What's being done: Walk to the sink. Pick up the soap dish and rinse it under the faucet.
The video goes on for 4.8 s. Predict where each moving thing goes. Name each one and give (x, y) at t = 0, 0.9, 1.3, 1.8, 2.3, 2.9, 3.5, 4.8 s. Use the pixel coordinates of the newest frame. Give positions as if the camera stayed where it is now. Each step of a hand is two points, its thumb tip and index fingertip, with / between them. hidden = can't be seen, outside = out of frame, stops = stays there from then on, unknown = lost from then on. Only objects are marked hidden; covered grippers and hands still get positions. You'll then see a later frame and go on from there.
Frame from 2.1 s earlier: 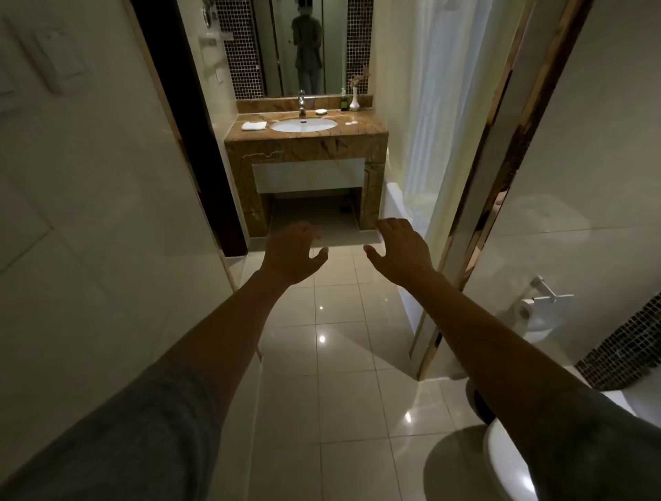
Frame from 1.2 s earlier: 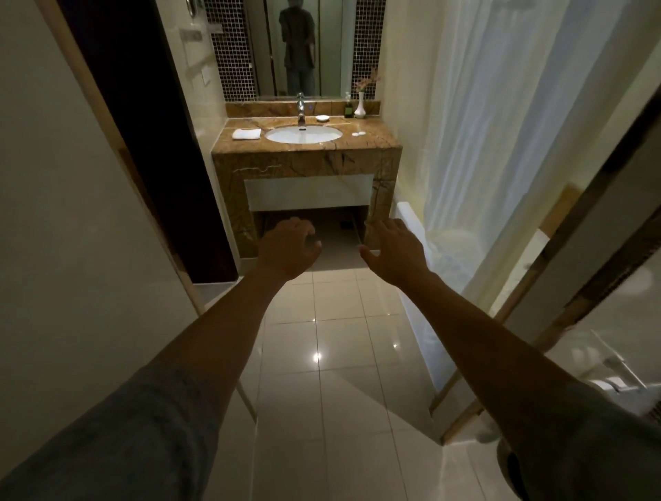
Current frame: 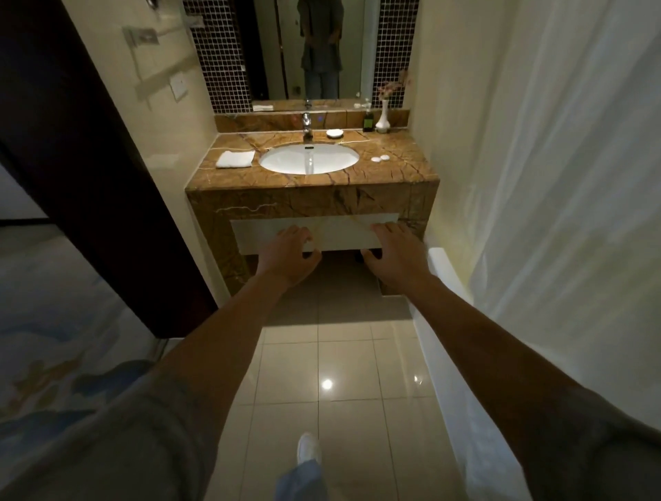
left hand: (318, 250)/(310, 238) (324, 155)/(320, 153) (329, 135)/(324, 134) (315, 126)/(312, 126) (306, 120)/(304, 119) (317, 111)/(314, 111) (326, 127)/(325, 127) (320, 142)/(319, 145)
right hand: (363, 249)/(373, 228) (354, 156)/(362, 147) (358, 141)/(363, 132) (337, 132)/(342, 124) (327, 127)/(332, 121) (331, 121)/(334, 117) (343, 129)/(343, 127) (337, 144)/(337, 141)

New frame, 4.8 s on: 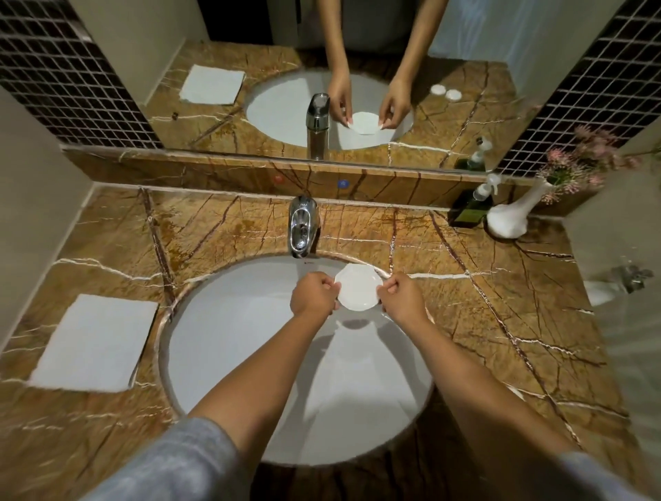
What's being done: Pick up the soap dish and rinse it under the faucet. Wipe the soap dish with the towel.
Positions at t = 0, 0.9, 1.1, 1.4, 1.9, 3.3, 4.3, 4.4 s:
small white soap dish: (358, 286) (321, 327) (312, 323) (280, 320) (141, 333) outside (198, 304) (201, 308)
white hand towel: (95, 343) (95, 343) (95, 343) (95, 343) (95, 343) (71, 364) (198, 320) (206, 323)
left hand: (336, 282)/(334, 286) (298, 324)/(294, 330) (292, 323)/(287, 326) (255, 316)/(257, 320) (108, 339)/(129, 338) outside (174, 314)/(187, 305) (177, 313)/(187, 306)
right hand: (381, 289)/(384, 291) (343, 323)/(347, 324) (336, 317)/(341, 320) (305, 316)/(309, 323) (160, 327)/(169, 332) (61, 395)/(48, 356) (193, 347)/(190, 315) (203, 354)/(197, 325)

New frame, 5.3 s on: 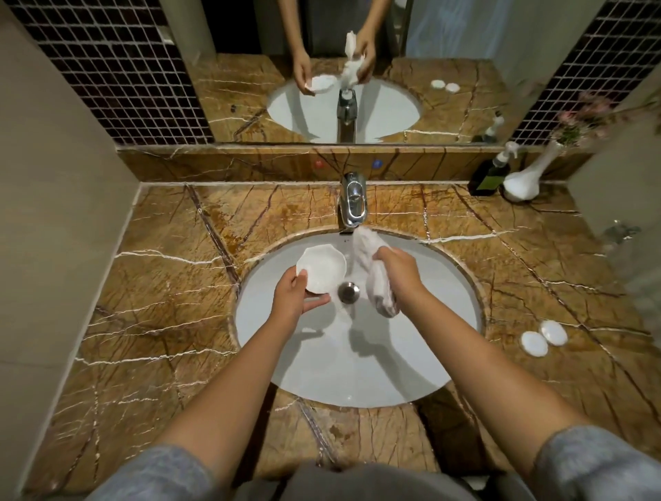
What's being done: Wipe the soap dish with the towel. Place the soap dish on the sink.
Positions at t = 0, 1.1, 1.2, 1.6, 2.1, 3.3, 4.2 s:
small white soap dish: (321, 269) (330, 281) (335, 282) (353, 292) (365, 304) (181, 291) (175, 292)
white hand towel: (375, 271) (396, 286) (392, 274) (391, 277) (388, 304) (227, 347) (166, 350)
left hand: (304, 271)/(311, 269) (315, 269)/(322, 261) (320, 274)/(331, 261) (324, 283)/(352, 272) (343, 287)/(360, 284) (162, 304)/(156, 305) (158, 304)/(152, 305)
right hand: (376, 257)/(371, 254) (392, 278)/(396, 287) (388, 268)/(378, 267) (388, 271)/(374, 261) (368, 288)/(368, 294) (202, 321)/(213, 303) (212, 280)/(203, 287)

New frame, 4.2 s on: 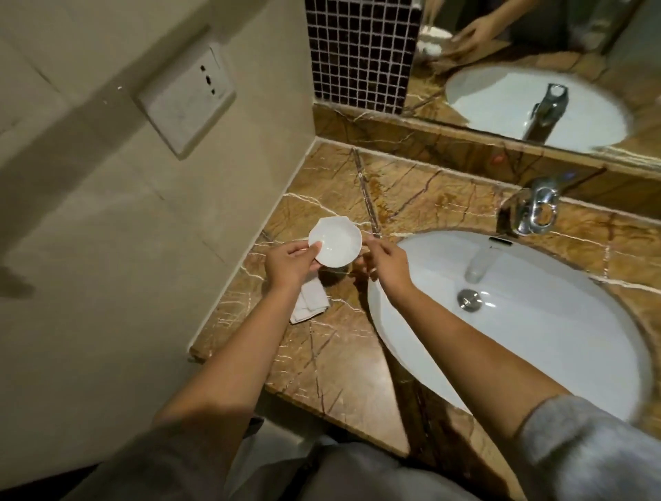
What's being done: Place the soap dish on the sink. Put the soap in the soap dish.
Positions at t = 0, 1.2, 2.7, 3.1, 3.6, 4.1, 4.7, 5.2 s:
small white soap dish: (336, 241) (581, 233) stops
round white soap: hidden hidden outside outside outside outside (601, 228) (579, 223)
left hand: (320, 246)/(312, 245) (556, 230)/(549, 229) outside outside outside (626, 328)/(614, 328) (537, 272)/(529, 266) (520, 271)/(513, 269)
right hand: (370, 241)/(358, 245) (605, 240)/(598, 244) outside outside outside outside (590, 233)/(597, 220) (569, 231)/(587, 210)

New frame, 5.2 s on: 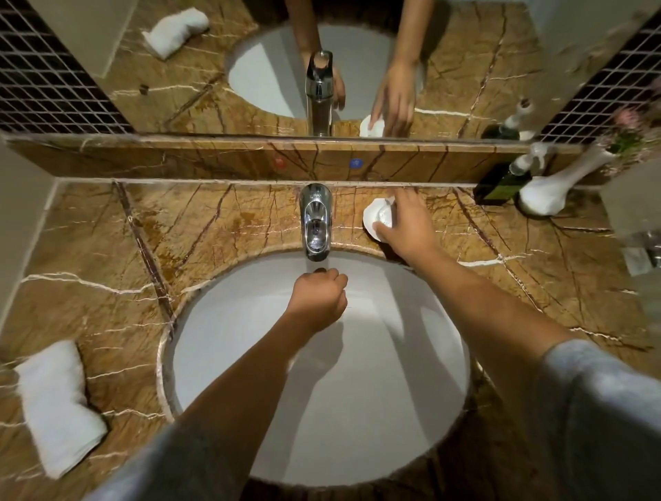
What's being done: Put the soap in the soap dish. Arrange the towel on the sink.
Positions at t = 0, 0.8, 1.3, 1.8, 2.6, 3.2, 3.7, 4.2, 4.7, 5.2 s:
white hand towel: (59, 407) (59, 407) (72, 394) (69, 384) (110, 371) (72, 339) (101, 359) (98, 362) stops
left hand: (341, 286)/(338, 282) (240, 320)/(240, 312) (33, 433)/(8, 424) (42, 408)/(52, 401) (62, 351)/(87, 320) (20, 369)/(38, 335) (34, 418)/(40, 399) (6, 424)/(29, 408) (25, 432)/(33, 423) (72, 431)/(73, 409)
right hand: (377, 225)/(389, 197) (288, 304)/(286, 289) (78, 423)/(84, 397) (13, 445)/(69, 404) (80, 368)/(81, 356) (66, 375)/(58, 355) (97, 421)/(109, 389) (108, 396)/(110, 388) (84, 432)/(105, 415) (95, 432)/(109, 403)

